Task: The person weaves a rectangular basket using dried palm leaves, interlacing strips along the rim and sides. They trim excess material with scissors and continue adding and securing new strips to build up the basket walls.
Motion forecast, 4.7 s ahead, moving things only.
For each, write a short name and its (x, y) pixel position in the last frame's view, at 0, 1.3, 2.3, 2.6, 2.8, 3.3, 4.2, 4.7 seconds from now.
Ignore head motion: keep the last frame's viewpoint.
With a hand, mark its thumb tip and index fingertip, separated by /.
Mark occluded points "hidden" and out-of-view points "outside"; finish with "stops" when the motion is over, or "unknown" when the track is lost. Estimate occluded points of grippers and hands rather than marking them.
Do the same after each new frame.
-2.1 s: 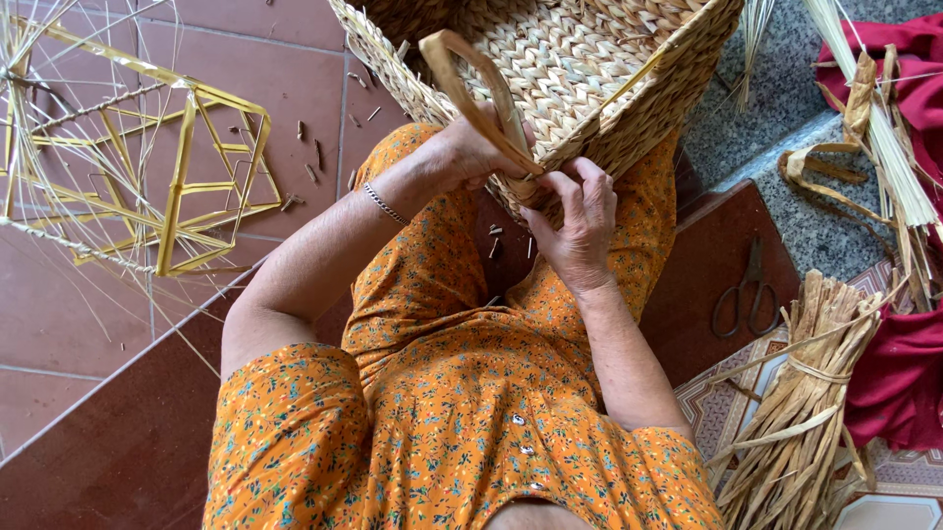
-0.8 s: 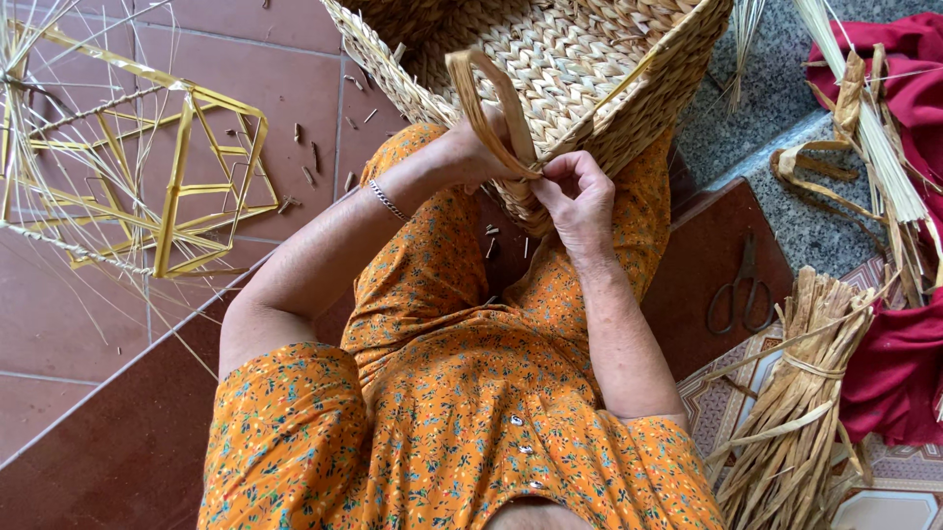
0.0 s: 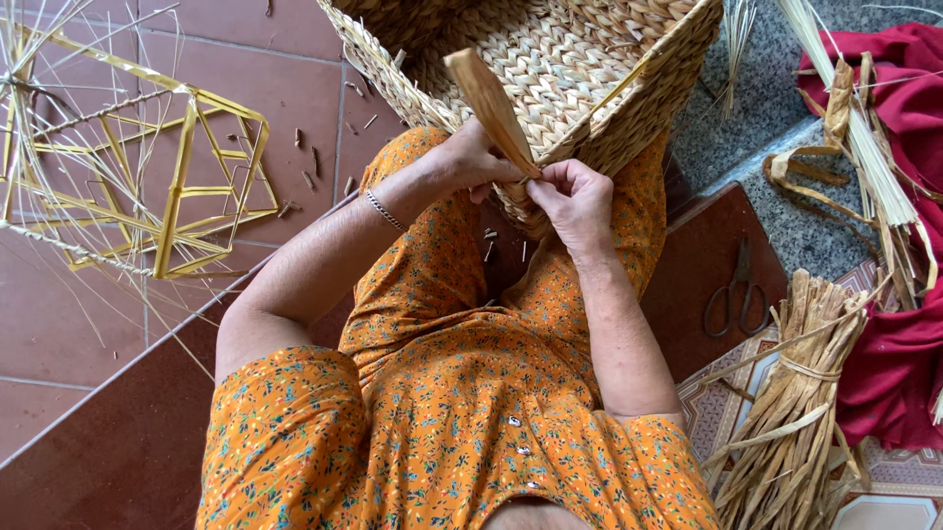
rectangular woven basket: (530, 71) (530, 64) (524, 72) (521, 74) (519, 77) (530, 77) (516, 58) (488, 84)
long dried palm leaf strip: (491, 106) (514, 92) (583, 291) (538, 226) (531, 238) (477, 259) (474, 124) (550, 113)
left hand: (522, 174)/(521, 157) (534, 170)/(527, 158) (542, 172)/(520, 169) (528, 171)/(513, 167) (533, 172)/(519, 174) (510, 189)/(512, 152) (512, 108)/(515, 99) (565, 58)/(559, 96)
right hand: (529, 180)/(535, 177) (546, 202)/(547, 208) (602, 288)/(608, 256) (533, 237)/(544, 254) (527, 251)/(538, 266) (464, 322)/(481, 317) (560, 174)/(610, 127) (661, 138)/(685, 99)

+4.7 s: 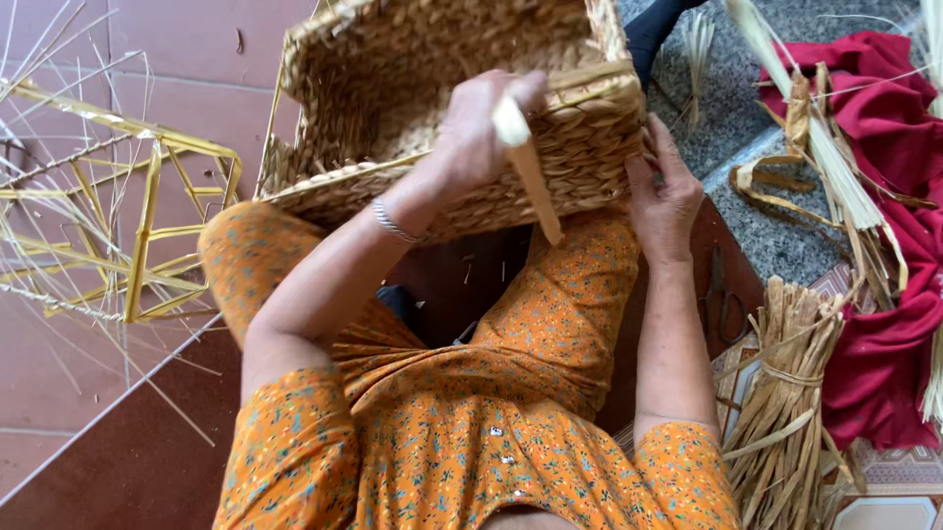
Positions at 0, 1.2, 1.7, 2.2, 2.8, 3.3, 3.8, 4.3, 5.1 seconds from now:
rectangular woven basket: (457, 110) (537, 163) (520, 155) (521, 161) (518, 147) (520, 147) (528, 143) (525, 145) (517, 144)
long dried palm leaf strip: (519, 135) (582, 16) (597, 28) (666, 68) (680, 64) (676, 70) (714, 86) (713, 79) (714, 78)
left hand: (529, 83)/(527, 118) outside outside (676, 44)/(675, 74) (690, 138)/(691, 118) (699, 136)/(696, 127) (701, 174)/(700, 150) (691, 156)/(681, 153) (674, 172)/(683, 170)
right hand: (631, 154)/(650, 115) (720, 151)/(724, 130) (712, 155)/(714, 140) (711, 159)/(713, 145) (704, 163)/(734, 164) (703, 160)/(725, 153) (716, 205)/(728, 212) (711, 187)/(735, 166) (713, 161)/(712, 168)

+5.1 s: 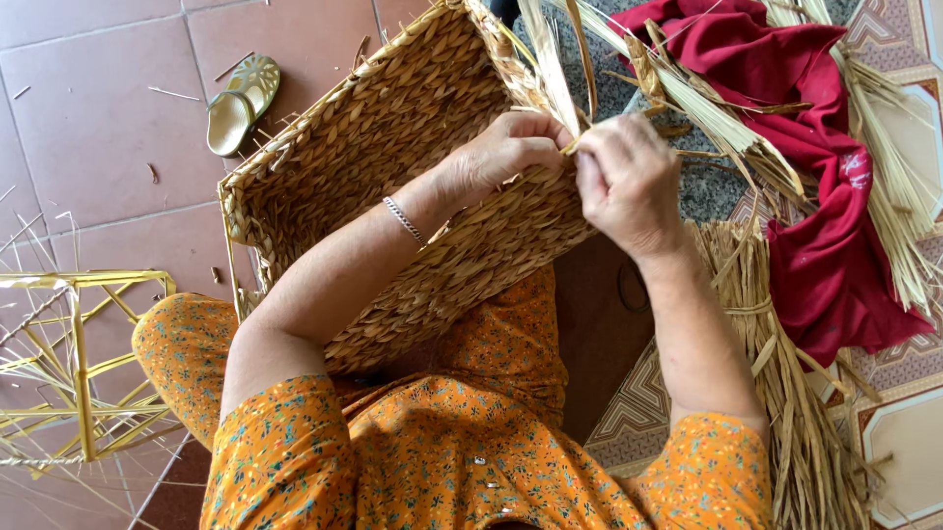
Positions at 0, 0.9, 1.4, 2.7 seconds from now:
rectangular woven basket: (410, 185) (413, 186) (411, 182) (429, 191)
long dried palm leaf strip: (554, 71) (623, 326) (570, 209) (491, 42)
left hand: (558, 162)/(568, 157) (545, 153)/(566, 138) (563, 147)/(555, 143) outside
right hand: (585, 141)/(585, 148) (728, 501)/(701, 511) (571, 178)/(584, 181) (582, 142)/(582, 128)

